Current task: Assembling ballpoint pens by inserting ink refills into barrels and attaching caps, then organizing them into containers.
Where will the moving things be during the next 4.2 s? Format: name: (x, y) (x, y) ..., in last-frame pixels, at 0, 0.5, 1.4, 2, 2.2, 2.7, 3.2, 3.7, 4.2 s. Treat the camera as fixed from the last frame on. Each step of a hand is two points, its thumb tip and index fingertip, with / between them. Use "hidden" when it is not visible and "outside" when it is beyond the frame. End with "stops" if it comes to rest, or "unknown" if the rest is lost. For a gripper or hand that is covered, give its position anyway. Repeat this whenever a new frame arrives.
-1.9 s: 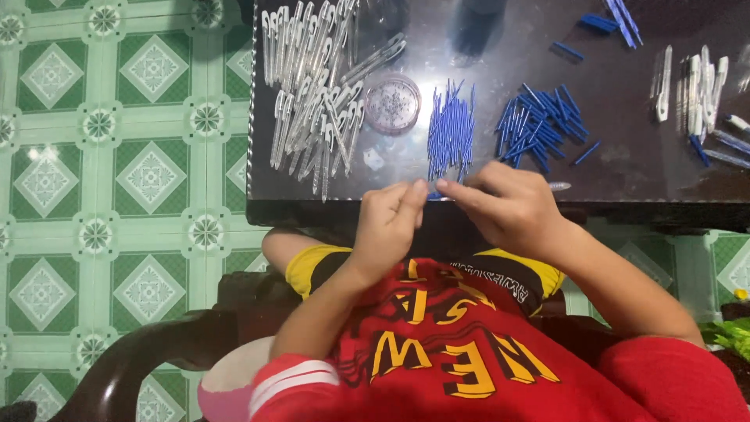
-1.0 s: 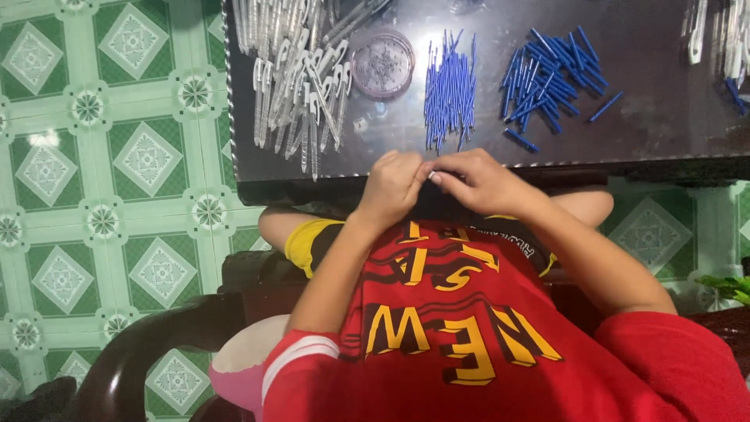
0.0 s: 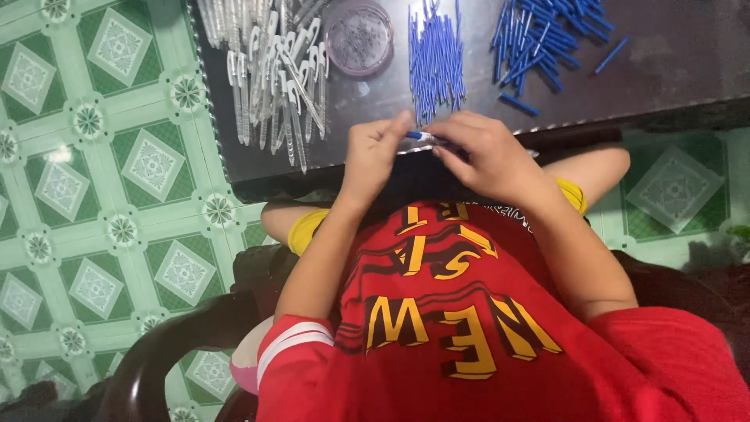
clear pen barrel with white clip: (438, 138) (466, 143) (494, 221) (485, 189) (494, 190) (543, 165) (560, 134) (527, 129) (488, 119)
blue pen cap tube: (415, 135) (435, 136) (459, 156) (450, 163) (447, 165) (508, 96) (540, 8) hidden hidden
thin blue ink refill: hidden hidden (503, 232) (511, 179) (513, 165) (518, 135) (559, 99) (503, 85) hidden
left hand: (405, 114)/(398, 153) (430, 121)/(426, 138) (459, 157)/(462, 143) (471, 154)/(435, 172) (445, 131)/(420, 169) (506, 58)/(474, 91) outside/(537, 13) (491, 46)/(488, 60) (478, 85)/(467, 92)
right hand: (437, 147)/(425, 134) (463, 151)/(454, 135) (495, 209)/(456, 199) (477, 202)/(478, 171) (482, 190)/(482, 176) (532, 173)/(544, 153) (559, 137)/(559, 112) (526, 135)/(521, 111) (489, 124)/(483, 101)

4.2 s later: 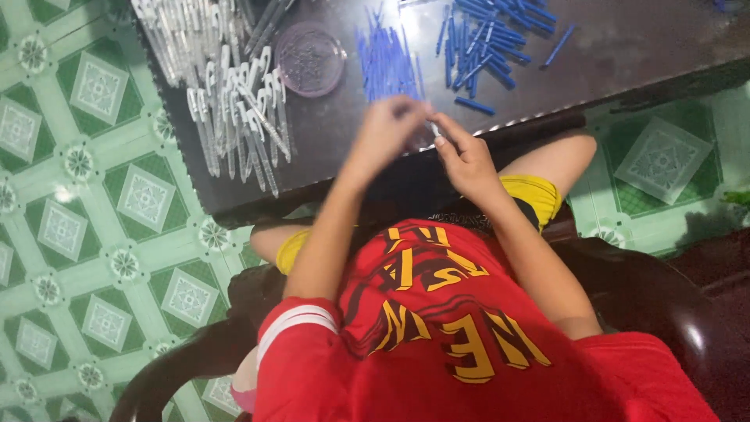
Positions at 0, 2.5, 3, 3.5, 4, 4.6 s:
clear pen barrel with white clip: hidden hidden hidden hidden (343, 214) (366, 256)
left hand: (422, 100)/(416, 105) (232, 144)/(201, 148) (217, 143)/(187, 151) (217, 152)/(177, 154) (378, 212)/(376, 182) (370, 245)/(399, 260)

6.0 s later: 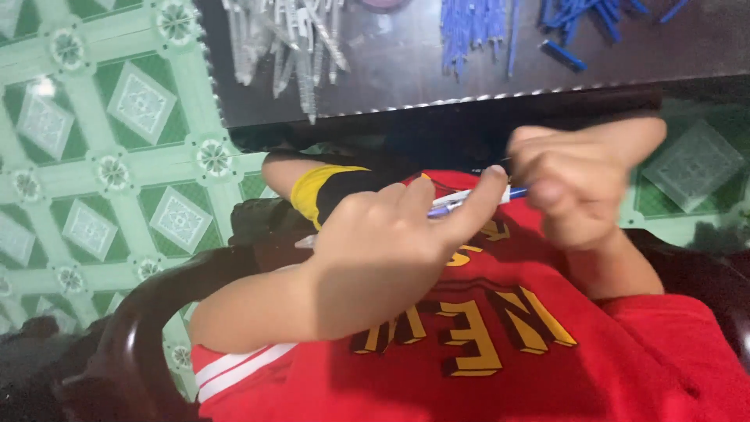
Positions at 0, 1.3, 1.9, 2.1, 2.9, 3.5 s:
clear pen barrel with white clip: (410, 216) (412, 158) (448, 124) (436, 101) (392, 117) (390, 35)
thin blue ink refill: (438, 212) hidden hidden hidden (427, 73) outside
left hand: (422, 202)/(486, 178) (409, 146)/(438, 123) (455, 115)/(463, 93) (429, 114)/(429, 93) (386, 113)/(411, 92) (392, 23)/outside
right hand: (544, 184)/(545, 203) outside (451, 86)/(438, 82) (435, 100)/(426, 89) (447, 46)/(442, 46) outside

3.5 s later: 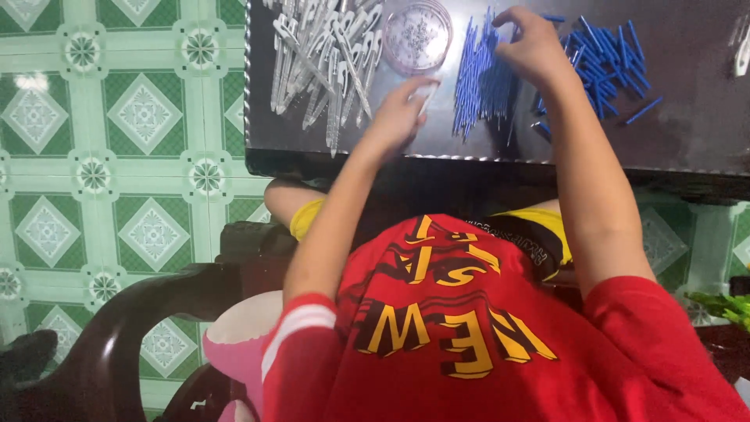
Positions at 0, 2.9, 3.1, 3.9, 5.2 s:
left hand: (424, 95)/(439, 79) (435, 123)/(435, 125) (429, 119)/(427, 122) (485, 93)/(454, 54) (510, 184)/(495, 163)

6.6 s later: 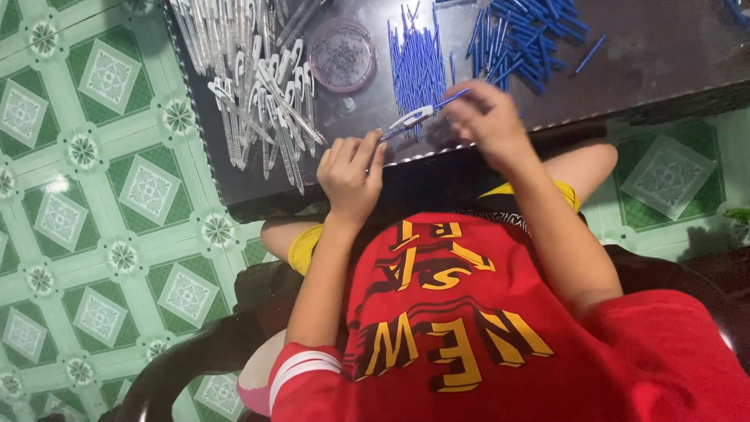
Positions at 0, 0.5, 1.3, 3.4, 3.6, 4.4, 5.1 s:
clear pen barrel with white clip: (389, 131) (365, 141) (332, 135) hidden hidden hidden hidden
thin blue ink refill: (436, 107) (459, 42) hidden hidden hidden hidden hidden
clear pen barrel with white clip: hidden hidden hidden hidden hidden (424, 183) (452, 187)
left hand: (382, 142)/(378, 131) (360, 151)/(359, 144) (325, 144)/(327, 135) (270, 132)/(247, 133) (286, 119)/(248, 116) (433, 193)/(445, 168) (447, 189)/(472, 157)
right hand: (452, 97)/(456, 93) (457, 15)/(460, 43) (372, 121)/(366, 116) unknown

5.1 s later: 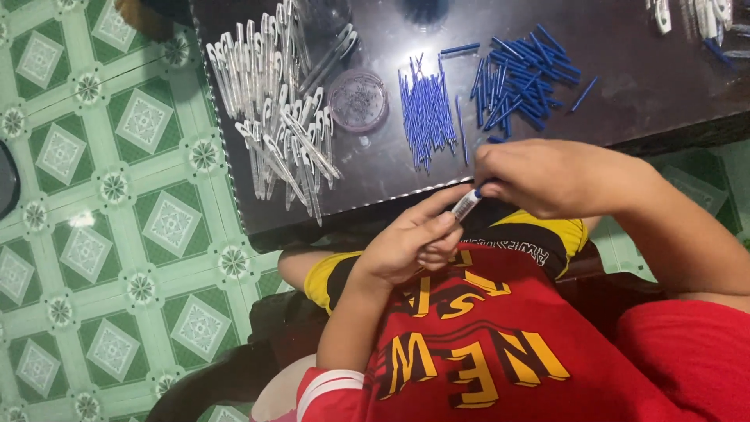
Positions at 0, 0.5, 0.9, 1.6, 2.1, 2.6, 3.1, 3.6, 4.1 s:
clear pen barrel with white clip: (455, 216) (439, 220) (443, 220) (421, 221) (392, 226) (413, 183) (424, 178) (408, 180) (385, 179)
blue pen cap tube: (479, 192) (465, 192) (463, 193) (465, 168) (467, 148) (532, 59) hidden hidden hidden
thin blue ink refill: hidden hidden hidden hidden (409, 204) (425, 164) (434, 156) (417, 136) (428, 93)
left hand: (450, 218)/(473, 187) (438, 225)/(457, 197) (452, 221)/(459, 198) (423, 224)/(419, 202) (395, 223)/(413, 204) (417, 179)/(432, 167) (424, 172)/(436, 160) (408, 174)/(421, 163) (385, 151)/(396, 148)
right hand: (488, 191)/(495, 184) (484, 182)/(474, 181) (470, 176)/(476, 176) (429, 198)/(444, 208) (485, 135)/(481, 129) (524, 60)/(532, 54) (423, 126)/(432, 136) (411, 103)/(426, 113) (429, 69)/(454, 80)

